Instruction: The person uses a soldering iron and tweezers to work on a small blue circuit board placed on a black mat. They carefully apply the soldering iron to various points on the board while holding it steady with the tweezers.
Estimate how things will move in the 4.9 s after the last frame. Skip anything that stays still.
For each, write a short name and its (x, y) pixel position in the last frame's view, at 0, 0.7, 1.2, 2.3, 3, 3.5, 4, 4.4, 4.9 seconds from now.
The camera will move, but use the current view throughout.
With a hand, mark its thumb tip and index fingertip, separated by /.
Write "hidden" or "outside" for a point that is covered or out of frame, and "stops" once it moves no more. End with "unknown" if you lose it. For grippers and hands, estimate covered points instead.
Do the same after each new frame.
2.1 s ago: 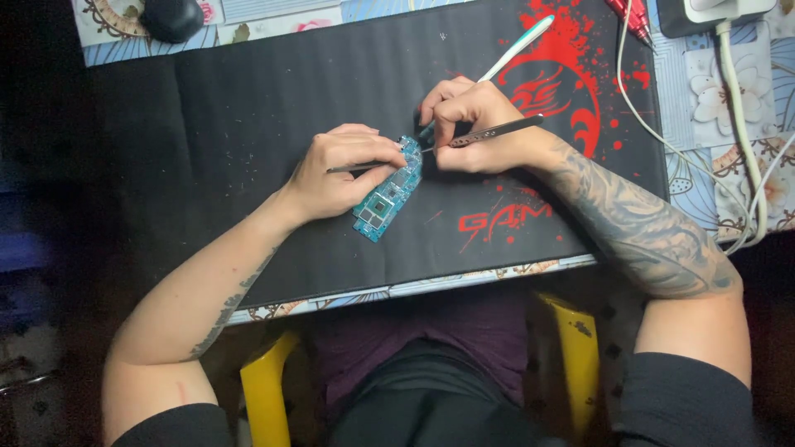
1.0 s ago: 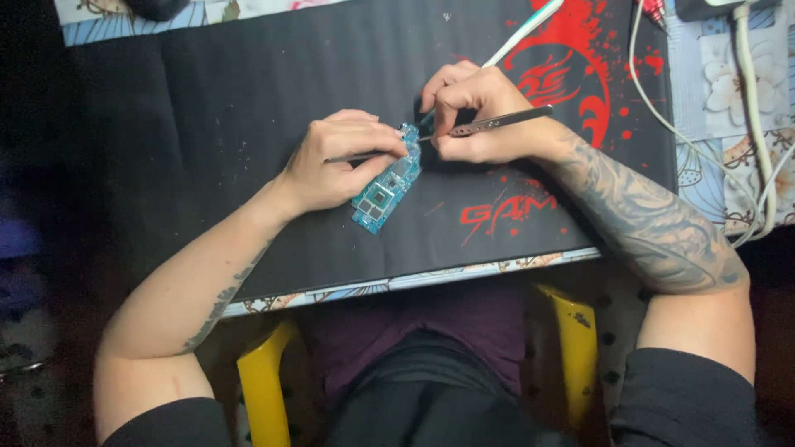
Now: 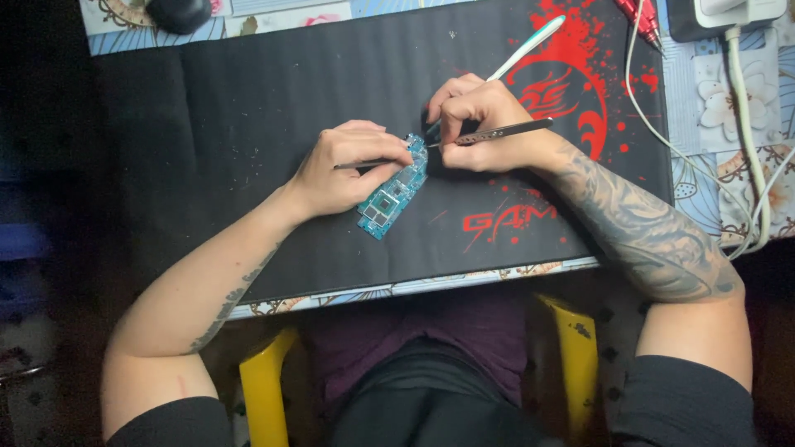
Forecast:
slim metal scalpel-like tool: (492, 134) (492, 138) (491, 138) (490, 139) (489, 140) (490, 140) (484, 162) (478, 168) (472, 187)
right hand: (444, 152)/(456, 149) (442, 156)/(455, 152) (441, 155)/(453, 153) (441, 154)/(456, 152) (442, 155)/(455, 154) (442, 155)/(457, 153) (438, 165)/(451, 167) (432, 165)/(448, 168) (429, 165)/(451, 169)

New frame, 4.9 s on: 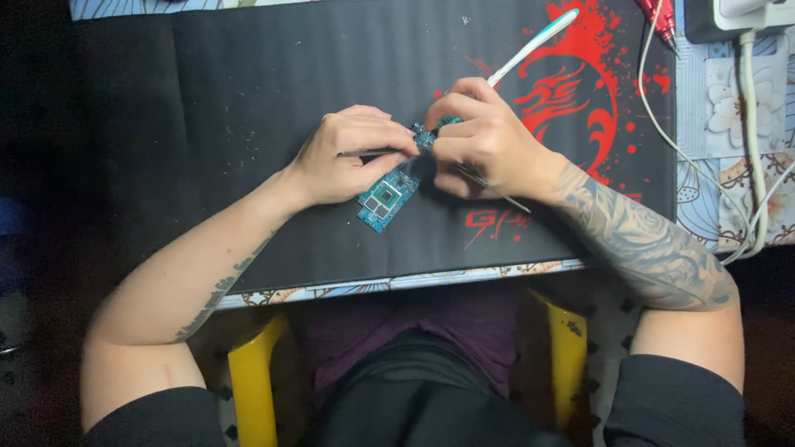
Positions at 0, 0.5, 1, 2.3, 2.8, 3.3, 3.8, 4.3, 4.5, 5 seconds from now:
dark metal tweezers: (371, 153) (373, 152) (372, 153) (370, 154) (359, 140) (334, 124) (351, 147) stops
slim metal scalpel-like tool: (482, 183) (481, 182) (482, 183) (482, 172) (484, 151) (475, 147) (477, 176) (470, 183) stops
left hand: (408, 152)/(414, 152) (407, 154)/(415, 153) (408, 153)/(414, 153) (408, 152)/(414, 152) (404, 134)/(401, 131) (382, 122)/(375, 115) (387, 165)/(385, 164) (385, 163)/(388, 164) stops
right hand: (438, 156)/(461, 162) (441, 157)/(463, 163) (441, 154)/(464, 165) (435, 143)/(441, 152) (434, 125)/(425, 121) (428, 129)/(434, 115) (420, 175)/(445, 180) (414, 177)/(434, 186) stops

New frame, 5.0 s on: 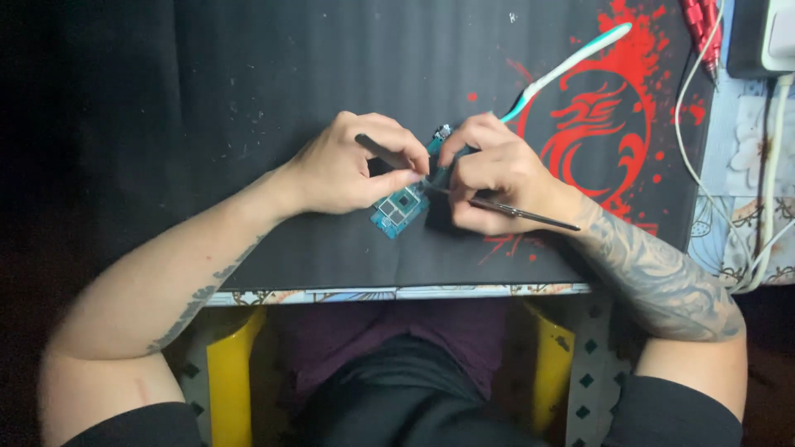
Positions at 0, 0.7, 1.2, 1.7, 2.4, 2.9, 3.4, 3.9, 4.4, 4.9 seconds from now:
slim metal scalpel-like tool: (507, 210) (509, 207) (506, 210) (514, 218) (504, 221) (501, 225) (500, 226) (501, 222) (498, 222) (503, 229)
right hand: (443, 192)/(465, 207) (446, 198)/(462, 209) (446, 199)/(465, 212) (450, 207)/(470, 216) (445, 207)/(465, 212) (444, 209)/(464, 216) (441, 209)/(468, 214) (443, 200)/(467, 210) (441, 210)/(469, 209) (441, 215)/(473, 216)

